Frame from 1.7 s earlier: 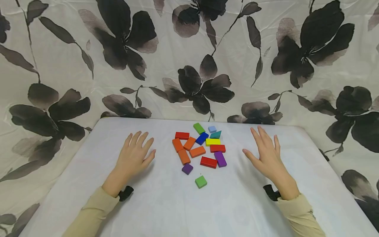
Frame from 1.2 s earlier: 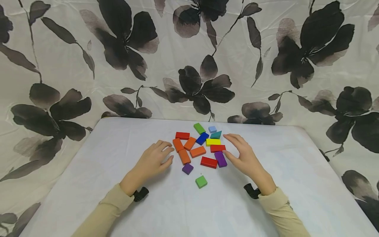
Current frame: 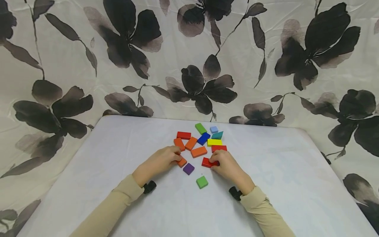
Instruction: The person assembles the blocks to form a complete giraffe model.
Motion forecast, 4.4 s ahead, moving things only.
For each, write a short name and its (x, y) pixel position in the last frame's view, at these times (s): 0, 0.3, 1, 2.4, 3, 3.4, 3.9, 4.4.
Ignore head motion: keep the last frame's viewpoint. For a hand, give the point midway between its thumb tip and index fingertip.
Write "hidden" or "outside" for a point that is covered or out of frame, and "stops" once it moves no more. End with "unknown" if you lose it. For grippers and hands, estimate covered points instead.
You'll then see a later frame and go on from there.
orange rectangular block: (181, 161) (173, 164) (169, 182) (193, 191) (193, 187) stops
red rectangular block: (210, 163) (212, 167) (222, 182) (214, 192) (211, 188) stops
left hand: (174, 162) (165, 166) (161, 186) (189, 190) (189, 187) stops
right hand: (204, 164) (206, 169) (216, 184) (208, 192) (204, 187) (204, 187) (206, 183) (217, 159)

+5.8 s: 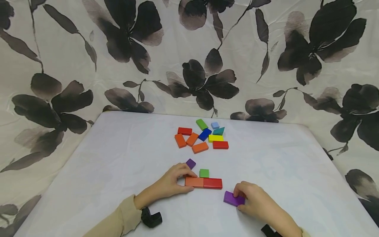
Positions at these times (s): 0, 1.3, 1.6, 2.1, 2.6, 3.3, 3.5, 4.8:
purple rectangular block: (234, 199) (213, 194) stops
orange rectangular block: (200, 147) (200, 147) (200, 147) (200, 147) (200, 147) (200, 147) (200, 147) (183, 171)
right hand: (230, 201) (210, 195) (209, 194) (204, 187) stops

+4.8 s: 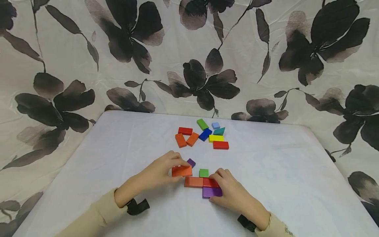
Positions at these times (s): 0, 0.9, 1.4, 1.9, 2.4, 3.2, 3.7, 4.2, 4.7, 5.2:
orange rectangular block: (182, 171) (192, 195) (193, 193) (193, 192) (194, 191) (192, 188) stops
left hand: (181, 171) (191, 196) (192, 193) (192, 190) (192, 187) (191, 183) stops

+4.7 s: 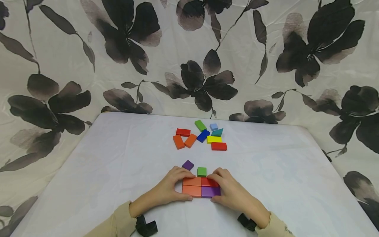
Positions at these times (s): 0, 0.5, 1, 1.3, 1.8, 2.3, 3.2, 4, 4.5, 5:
red rectangular block: (219, 146) (219, 146) (219, 146) (219, 146) (219, 146) (219, 146) (219, 146) (231, 160) (240, 184) (234, 213)
right hand: (203, 186) (203, 187) (203, 188) (203, 188) (202, 188) (203, 173) (215, 146) (225, 160) (232, 185) (225, 212)

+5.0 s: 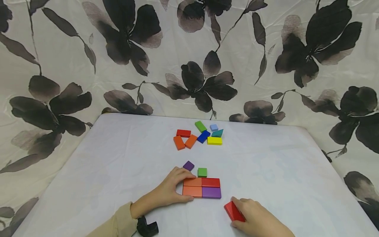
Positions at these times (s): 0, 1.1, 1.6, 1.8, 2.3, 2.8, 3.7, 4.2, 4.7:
red rectangular block: (235, 213) (220, 214) (219, 210) (219, 209) (217, 209) (217, 209) (214, 206) stops
right hand: (225, 212) (213, 216) (212, 213) (211, 211) (212, 213) (210, 212) (211, 191) (209, 149) (207, 144)

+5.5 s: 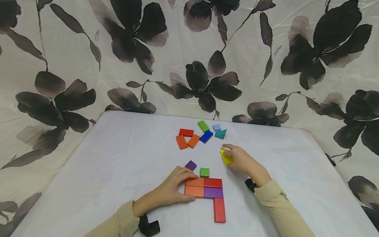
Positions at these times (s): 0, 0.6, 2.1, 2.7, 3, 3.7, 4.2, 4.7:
yellow rectangular block: (226, 157) (225, 160) (188, 217) (188, 208) stops
right hand: (219, 159) (217, 162) (181, 224) (181, 214) (182, 213) (181, 213) (182, 201) (192, 169)

